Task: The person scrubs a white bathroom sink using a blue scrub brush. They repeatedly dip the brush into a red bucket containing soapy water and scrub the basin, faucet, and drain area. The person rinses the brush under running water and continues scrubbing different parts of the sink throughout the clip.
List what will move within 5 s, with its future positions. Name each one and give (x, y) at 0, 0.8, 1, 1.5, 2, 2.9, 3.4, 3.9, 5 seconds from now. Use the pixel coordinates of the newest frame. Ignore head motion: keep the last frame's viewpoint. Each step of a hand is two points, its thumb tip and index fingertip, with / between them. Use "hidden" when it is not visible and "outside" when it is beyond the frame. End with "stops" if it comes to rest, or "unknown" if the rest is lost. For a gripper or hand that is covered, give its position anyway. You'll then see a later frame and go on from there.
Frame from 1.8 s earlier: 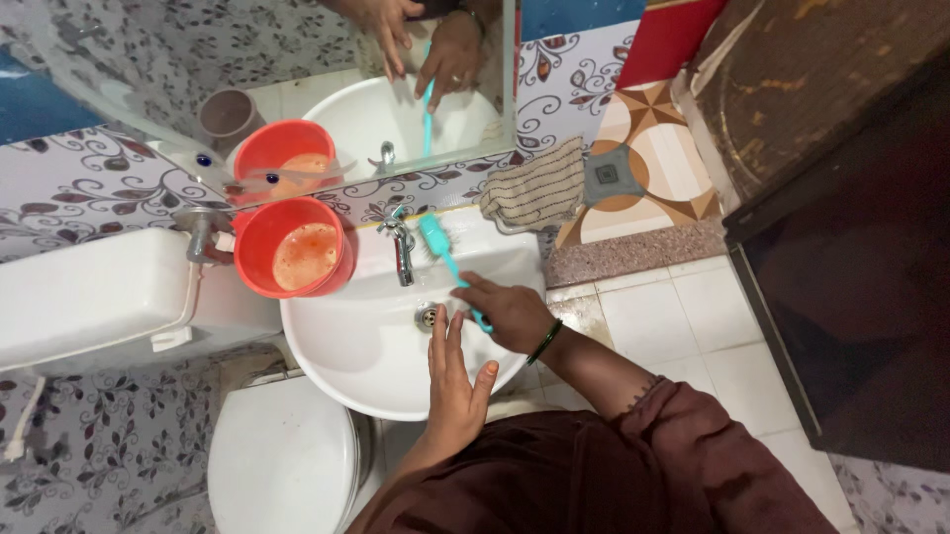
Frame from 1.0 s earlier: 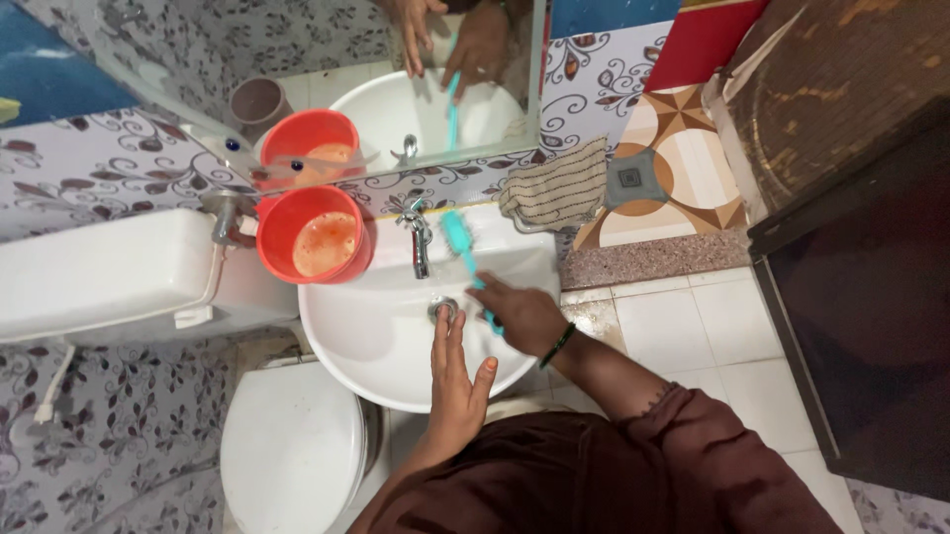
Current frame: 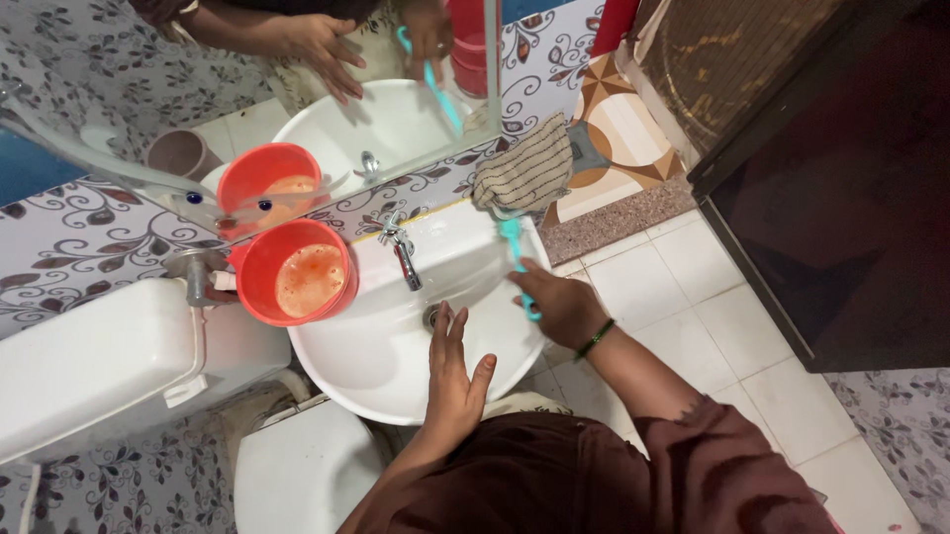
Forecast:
turquoise scrub brush: (520, 267) (537, 241) (541, 235) (555, 249) (569, 288) (397, 403) (422, 359) (476, 315) (432, 363)
left hand: (491, 354)/(460, 312) (528, 338)/(496, 303) (536, 334)/(507, 302) (551, 335)/(527, 305) (550, 345)/(526, 316) (421, 468)/(401, 427) (402, 469)/(373, 423) stops
right hand: (522, 300)/(509, 275) (548, 268)/(536, 248) (553, 261)/(540, 241) (584, 284)/(556, 264) (611, 336)/(573, 315) (414, 416)/(408, 397) (422, 385)/(423, 369) (472, 339)/(469, 327) (432, 397)/(436, 372)

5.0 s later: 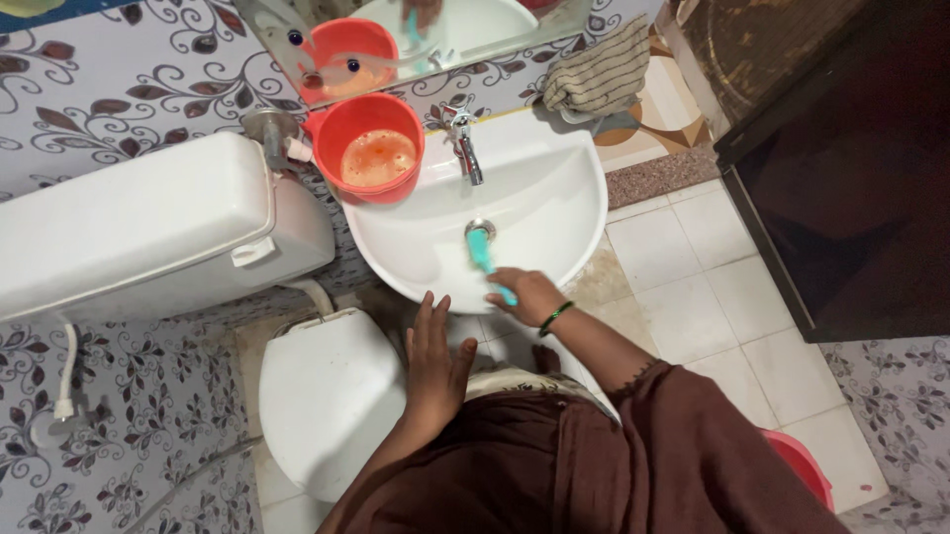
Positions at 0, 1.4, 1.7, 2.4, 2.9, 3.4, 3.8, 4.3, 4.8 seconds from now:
turquoise scrub brush: (488, 267) (604, 183) (575, 183) (570, 155) (560, 158) (543, 174) (578, 166) (603, 168) (590, 157)
left hand: (474, 341)/(443, 300) (622, 262)/(601, 236) (622, 261)/(599, 237) (572, 259)/(561, 233) (551, 261)/(544, 233) (583, 247)/(566, 214) (626, 238)/(604, 206) (651, 232)/(631, 196) (632, 236)/(607, 201)
right hand: (487, 298)/(490, 278) (621, 219)/(613, 191) (594, 222)/(583, 191) (564, 201)/(561, 174) (551, 201)/(551, 173) (563, 219)/(551, 186) (598, 217)/(583, 185) (623, 221)/(603, 185) (602, 211)/(586, 175)

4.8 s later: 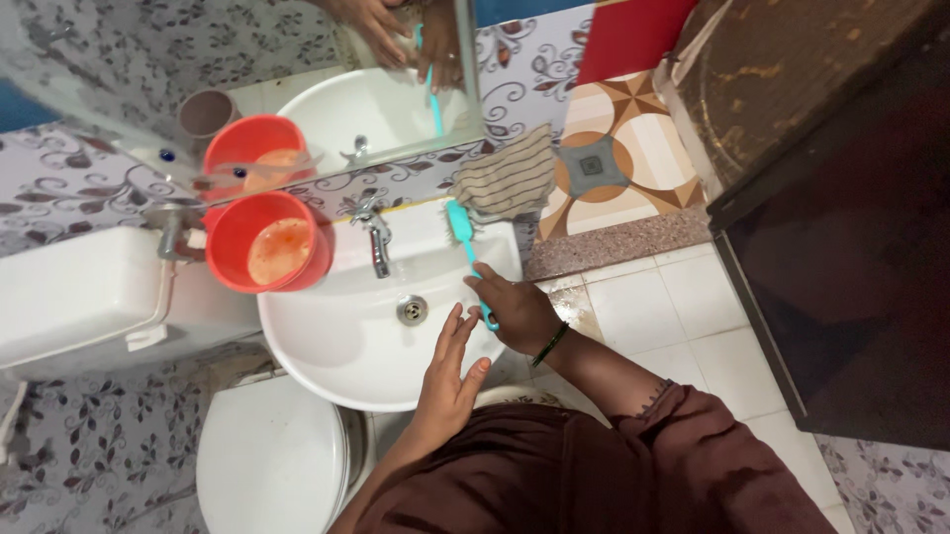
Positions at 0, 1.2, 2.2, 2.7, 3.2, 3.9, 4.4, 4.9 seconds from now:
turquoise scrub brush: (473, 263) (428, 261) (452, 275) (448, 264) (436, 255) (405, 268) (446, 263) (517, 274)
left hand: (485, 360)/(474, 315) (413, 376)/(410, 331) (476, 357)/(456, 315) (469, 360)/(448, 318) (425, 366)/(409, 326) (396, 371)/(387, 323) (427, 370)/(419, 328) (473, 363)/(461, 324)
right hand: (486, 316)/(467, 281) (426, 303)/(426, 275) (473, 323)/(454, 289) (463, 310)/(446, 279) (433, 300)/(428, 269) (411, 315)/(405, 281) (444, 305)/(444, 275) (516, 316)/(515, 284)

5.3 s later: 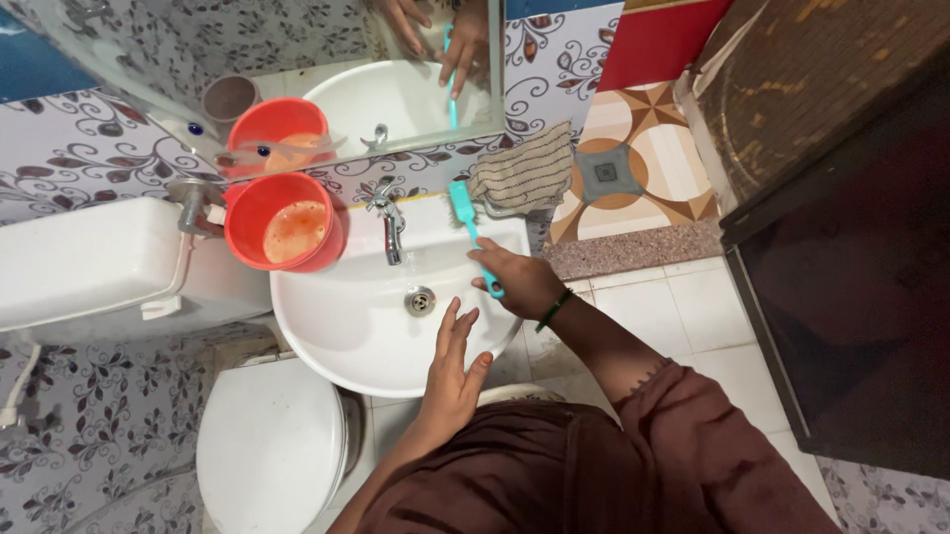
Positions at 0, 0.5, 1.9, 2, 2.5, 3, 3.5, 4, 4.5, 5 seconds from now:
turquoise scrub brush: (475, 240) (497, 260) (429, 278) (461, 258) (457, 266) (490, 278) (530, 273) (501, 264) (441, 249) (463, 246)
left hand: (487, 351)/(474, 312) (463, 357)/(450, 318) (412, 369)/(403, 325) (415, 369)/(406, 326) (456, 364)/(440, 325) (485, 357)/(472, 319) (483, 352)/(475, 313) (442, 355)/(444, 319) (410, 360)/(414, 326) (434, 361)/(433, 326)
right hand: (475, 283)/(472, 253) (494, 305)/(493, 274) (433, 324)/(432, 292) (457, 303)/(458, 272) (465, 312)/(459, 280) (496, 325)/(491, 294) (526, 314)/(529, 282) (492, 301)/(496, 271) (439, 295)/(437, 265) (463, 287)/(461, 257)

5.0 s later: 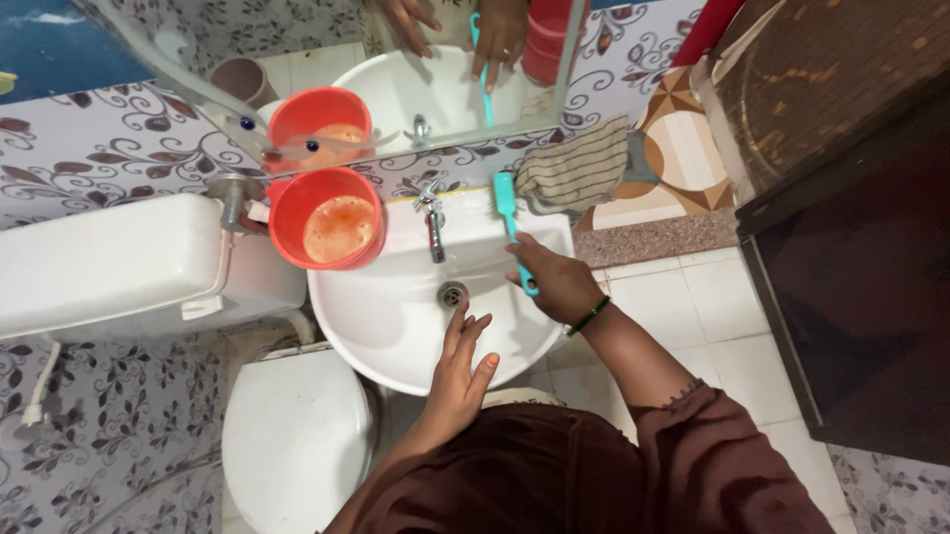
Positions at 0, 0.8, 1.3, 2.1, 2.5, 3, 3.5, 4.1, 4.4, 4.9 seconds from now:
turquoise scrub brush: (514, 236) (536, 257) (522, 258) (493, 242) (490, 255) (452, 268) (465, 268) (464, 272) (440, 271) (437, 296)
left hand: (495, 354)/(488, 319) (547, 346)/(531, 309) (532, 348)/(515, 311) (473, 353)/(466, 316) (458, 350)/(448, 306) (488, 362)/(468, 321) (506, 363)/(473, 319) (487, 368)/(463, 322) (463, 365)/(437, 320) (441, 364)/(424, 318)
right hand: (513, 278)/(511, 248) (541, 305)/(535, 273) (528, 308)/(520, 276) (493, 289)/(491, 257) (500, 296)/(494, 262) (472, 317)/(453, 288) (483, 315)/(464, 293) (481, 332)/(460, 304) (456, 325)/(433, 300) (455, 353)/(434, 329)

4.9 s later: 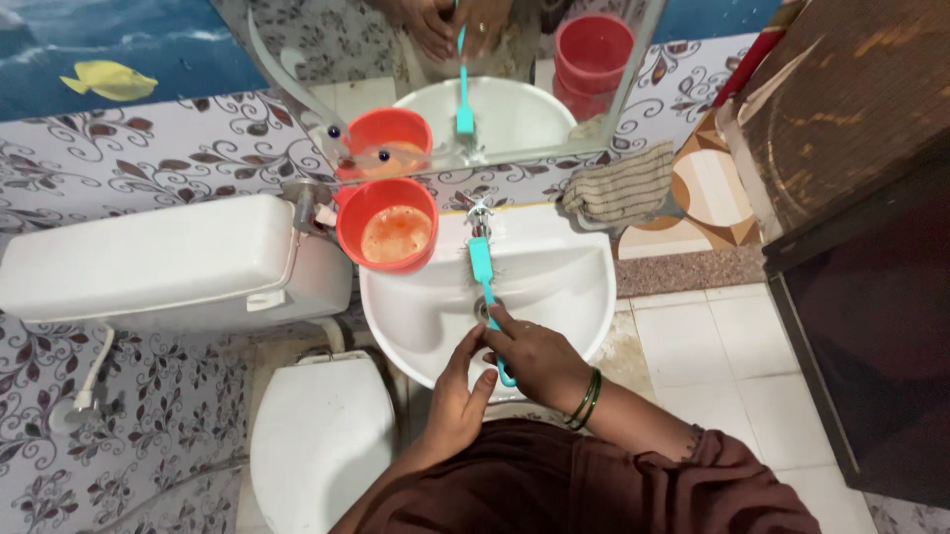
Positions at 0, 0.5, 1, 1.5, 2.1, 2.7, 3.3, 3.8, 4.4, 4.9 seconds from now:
turquoise scrub brush: (490, 306) (507, 309) (549, 269) (561, 261) (495, 262) (479, 278) (497, 308) (518, 303) (507, 315) (439, 259)
left hand: (493, 369)/(477, 325) (512, 368)/(488, 322) (550, 371)/(524, 329) (564, 370)/(537, 328) (506, 362)/(478, 316) (489, 360)/(465, 313) (511, 366)/(484, 322) (534, 370)/(500, 328) (521, 371)/(484, 332) (453, 378)/(417, 339)
right hand: (504, 361)/(485, 337) (522, 351)/(499, 325) (558, 294)/(549, 273) (571, 298)/(562, 272) (507, 319)/(492, 291) (490, 337)/(476, 309) (517, 354)/(500, 332) (542, 348)/(516, 326) (535, 369)/(512, 346) (458, 294)/(444, 268)

